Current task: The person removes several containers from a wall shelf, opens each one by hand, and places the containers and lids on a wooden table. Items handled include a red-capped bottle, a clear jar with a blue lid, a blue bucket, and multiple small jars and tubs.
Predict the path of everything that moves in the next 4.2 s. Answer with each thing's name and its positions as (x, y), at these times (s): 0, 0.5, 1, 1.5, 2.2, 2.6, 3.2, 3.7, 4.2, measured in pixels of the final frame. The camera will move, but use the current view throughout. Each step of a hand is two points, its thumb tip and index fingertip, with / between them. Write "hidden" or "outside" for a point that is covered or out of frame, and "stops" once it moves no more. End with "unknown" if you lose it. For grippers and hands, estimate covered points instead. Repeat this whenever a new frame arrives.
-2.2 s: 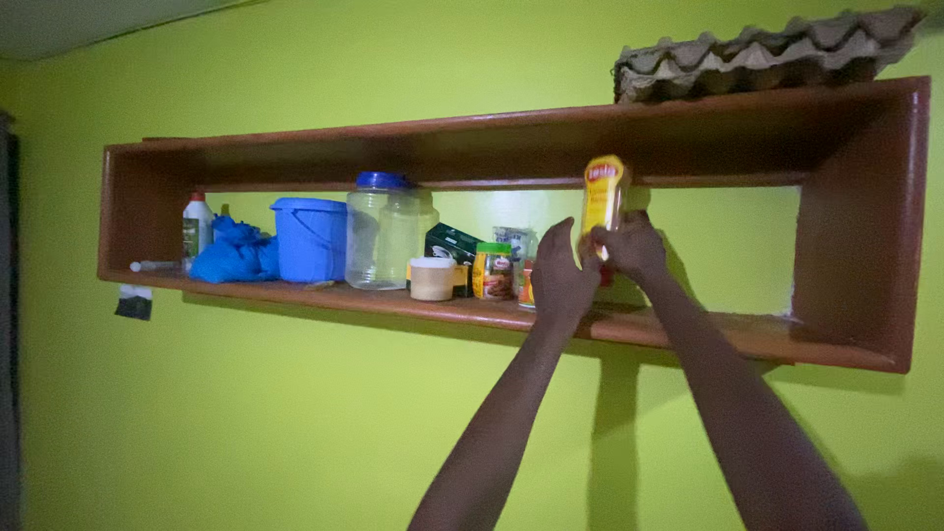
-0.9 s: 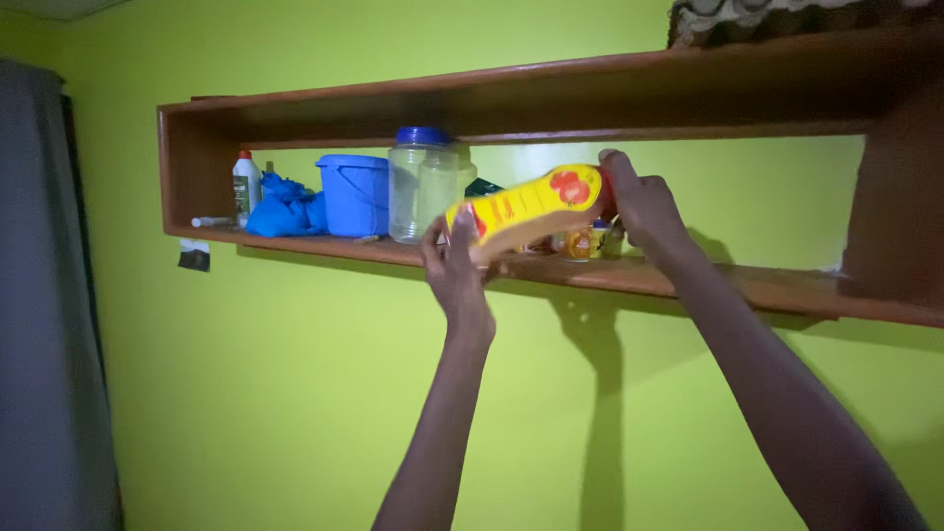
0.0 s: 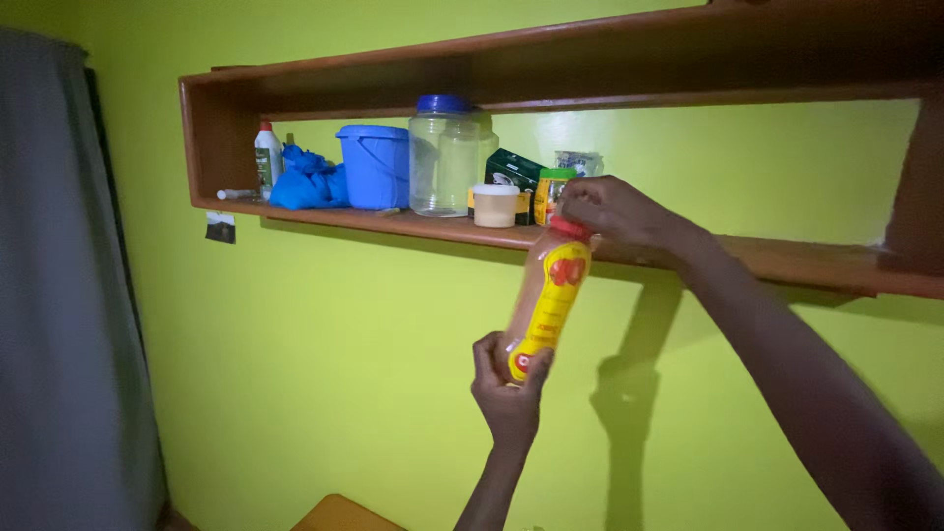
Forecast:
yellow-labelled tomato sauce bottle: (546, 305) (541, 367) (545, 404) (535, 398) (548, 405) (526, 429) (530, 407) (540, 421) (547, 452)
red flip-top bottle cap: (571, 227) (516, 280) (552, 308) (533, 328) (553, 341) (535, 348) (539, 323) (558, 331) (583, 356)
left hand: (543, 350)/(506, 338) (552, 406)/(537, 342) (527, 441)/(559, 384) (552, 432)/(541, 364) (574, 439)/(547, 386) (554, 474)/(547, 420) (534, 445)/(547, 395) (513, 438)/(560, 411) (535, 467)/(564, 451)
right hand: (563, 209)/(563, 224) (528, 292)/(531, 271) (563, 263)/(573, 289) (580, 266)/(560, 318) (524, 361)/(528, 351) (510, 373)/(497, 375) (547, 326)/(520, 320) (577, 330)/(536, 332) (610, 359)/(562, 351)

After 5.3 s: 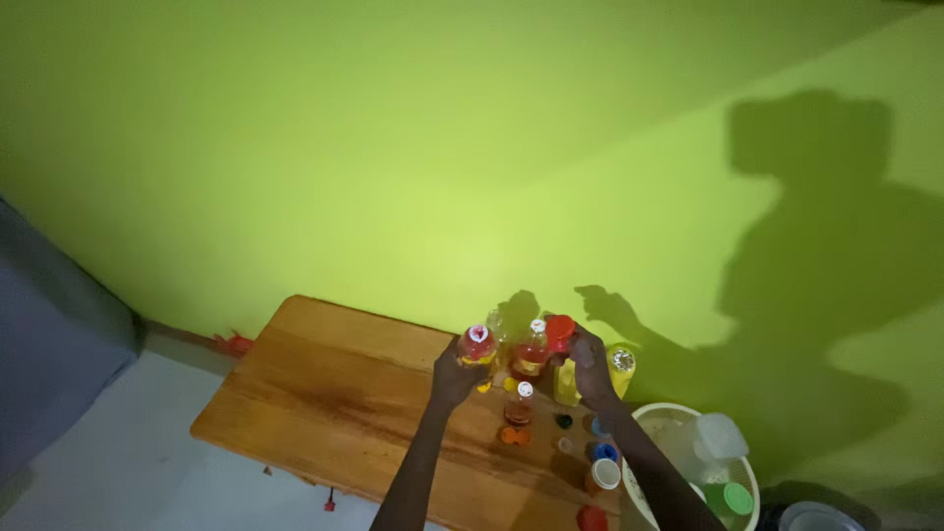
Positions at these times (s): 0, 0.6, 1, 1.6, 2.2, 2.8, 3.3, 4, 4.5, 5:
yellow-labelled tomato sauce bottle: (476, 354) (473, 393) (487, 392) (488, 408) stops
red flip-top bottle cap: (559, 330) (536, 356) (536, 376) (527, 392) (513, 404) (492, 440) (493, 444) (482, 457) (479, 466) (476, 450)
left hand: (487, 369)/(475, 340) (487, 407)/(477, 376) (492, 417)/(486, 385) (500, 432)/(495, 397) (472, 428)/(460, 395) (503, 462)/(495, 438) (485, 459)/(484, 440) (472, 451)/(466, 448) (467, 452)/(473, 459) (463, 456)/(479, 466)
right hand: (581, 340)/(558, 328) (553, 367)/(538, 355) (551, 394)/(535, 396) (544, 404)/(527, 412) (523, 416)/(521, 428) (499, 474)/(501, 445) (499, 467)/(509, 439) (501, 478)/(492, 449) (501, 483)/(493, 467) (508, 452)/(480, 461)

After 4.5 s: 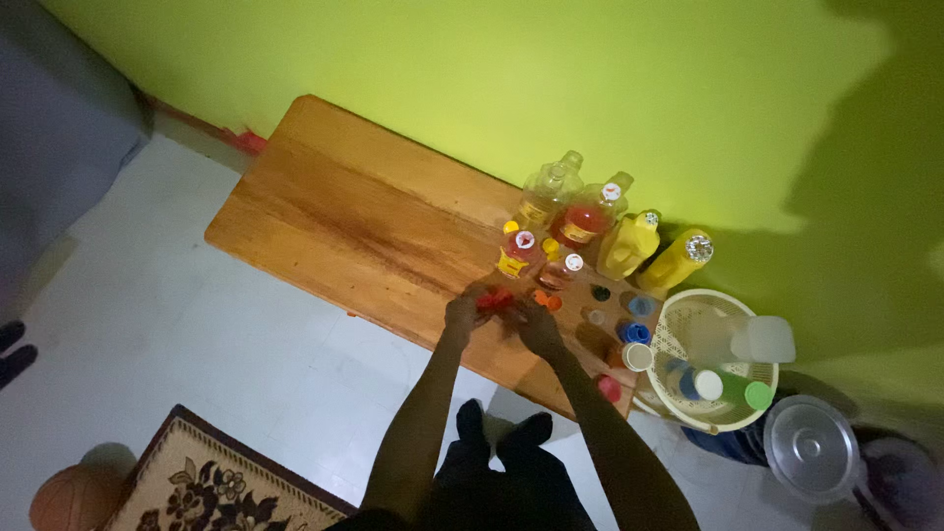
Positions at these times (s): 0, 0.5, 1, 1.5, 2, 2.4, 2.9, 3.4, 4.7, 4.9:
left hand: (481, 281)/(485, 288) (477, 284)/(491, 295) (484, 298)/(463, 273) (492, 299)/(464, 286) (503, 288)/(471, 277) (510, 300)/(496, 278) (533, 250)/(520, 214) (695, 40)/outside unknown
right hand: (510, 314)/(505, 298) (526, 290)/(495, 294) (505, 324)/(499, 307) (503, 356)/(513, 318) (505, 330)/(519, 304) (520, 315)/(533, 292) (532, 260)/(545, 231) (658, 58)/outside unknown

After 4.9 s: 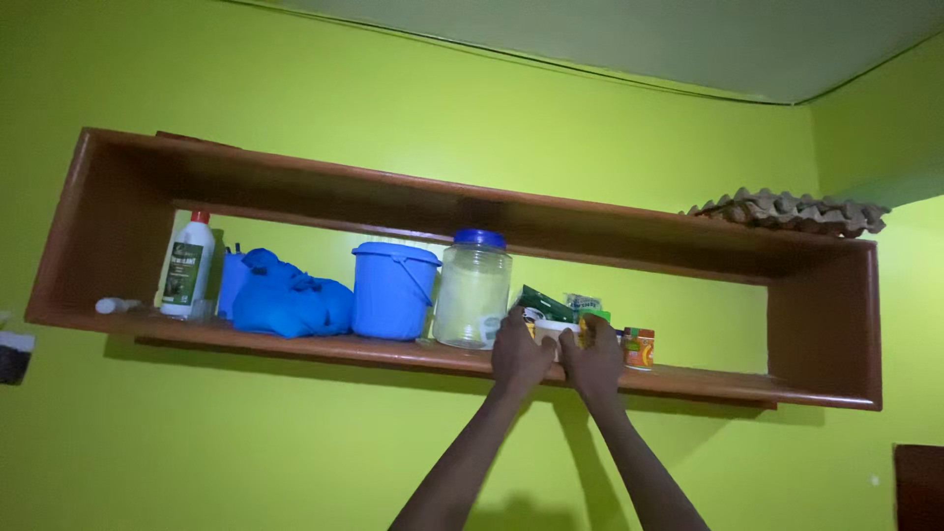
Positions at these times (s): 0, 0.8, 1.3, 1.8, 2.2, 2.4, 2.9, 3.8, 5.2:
large clear plastic jar: (474, 298) (480, 300) (499, 282) (535, 297) (553, 424) (555, 520) outside outside outside
dark blue jar lid: (479, 239) (488, 246) (529, 226) (625, 238) (644, 378) (643, 490) outside outside outside
left hand: (548, 339)/(519, 309) (489, 313)/(445, 298) (473, 299)/(464, 275) (491, 328)/(469, 292) (526, 467)/(498, 406) outside/(493, 484) outside outside outside
right hand: (563, 333)/(588, 319) (490, 303)/(526, 295) (487, 299)/(565, 263) (588, 332)/(626, 292) (646, 464)/(663, 405) (709, 496)/(708, 479) outside outside outside

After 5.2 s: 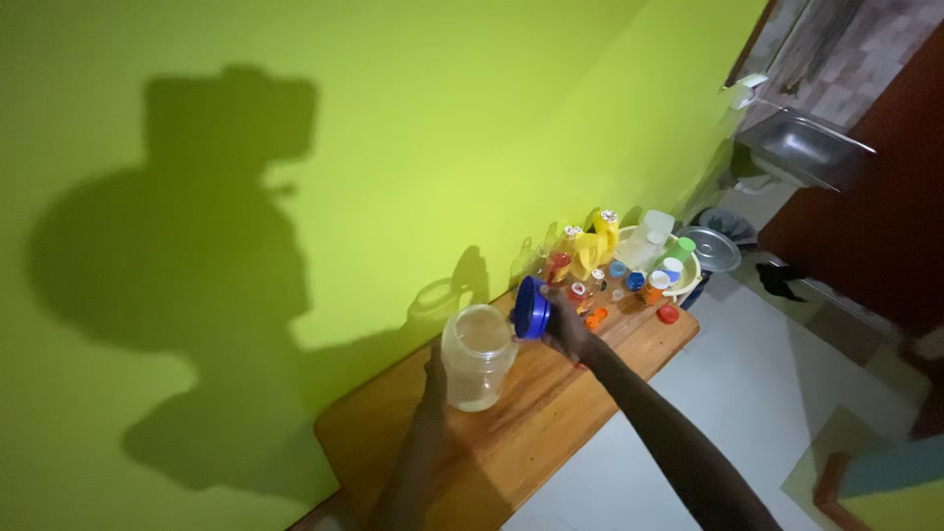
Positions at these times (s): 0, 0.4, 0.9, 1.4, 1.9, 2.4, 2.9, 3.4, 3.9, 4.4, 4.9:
large clear plastic jar: (478, 358) (463, 383) (442, 384) (432, 378) (438, 364) stops
dark blue jar lid: (531, 308) (506, 345) (480, 348) (500, 382) (467, 454) (466, 439) (478, 434) stops
left hand: (437, 337)/(460, 337) (441, 351)/(452, 352) (429, 345)/(419, 349) (403, 362)/(392, 373) (452, 443)/(448, 446) (452, 443)/(450, 446) (442, 445)/(437, 444) (432, 395)/(424, 386) (529, 145)/(527, 98) outside outside
right hand: (547, 286)/(522, 293) (513, 325)/(501, 334) (490, 332)/(483, 329) (527, 362)/(502, 363) (500, 435)/(492, 444) (503, 444)/(500, 436) (503, 450)/(501, 441) (505, 394)/(509, 379) (545, 118)/(549, 83) outside outside

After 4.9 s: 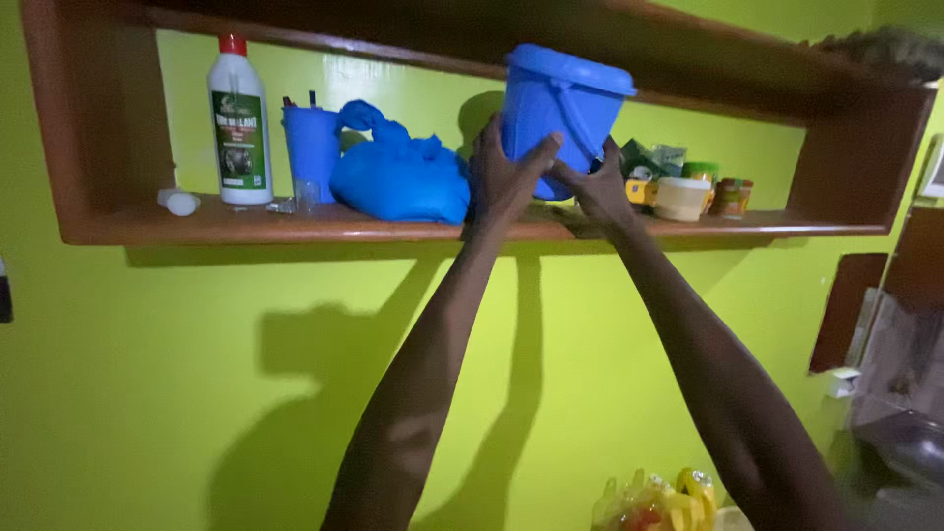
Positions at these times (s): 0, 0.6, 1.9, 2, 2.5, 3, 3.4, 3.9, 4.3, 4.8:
small blue bucket: (558, 130) (657, 232) outside stops
light blue bucket lid: (571, 69) (672, 165) outside outside outside outside outside outside outside outside
left hand: (559, 142)/(510, 122) (669, 279)/(589, 178) outside outside outside outside outside outside outside outside
right hand: (550, 163)/(597, 134) (660, 284)/(707, 209) outside outside outside outside outside outside outside outside

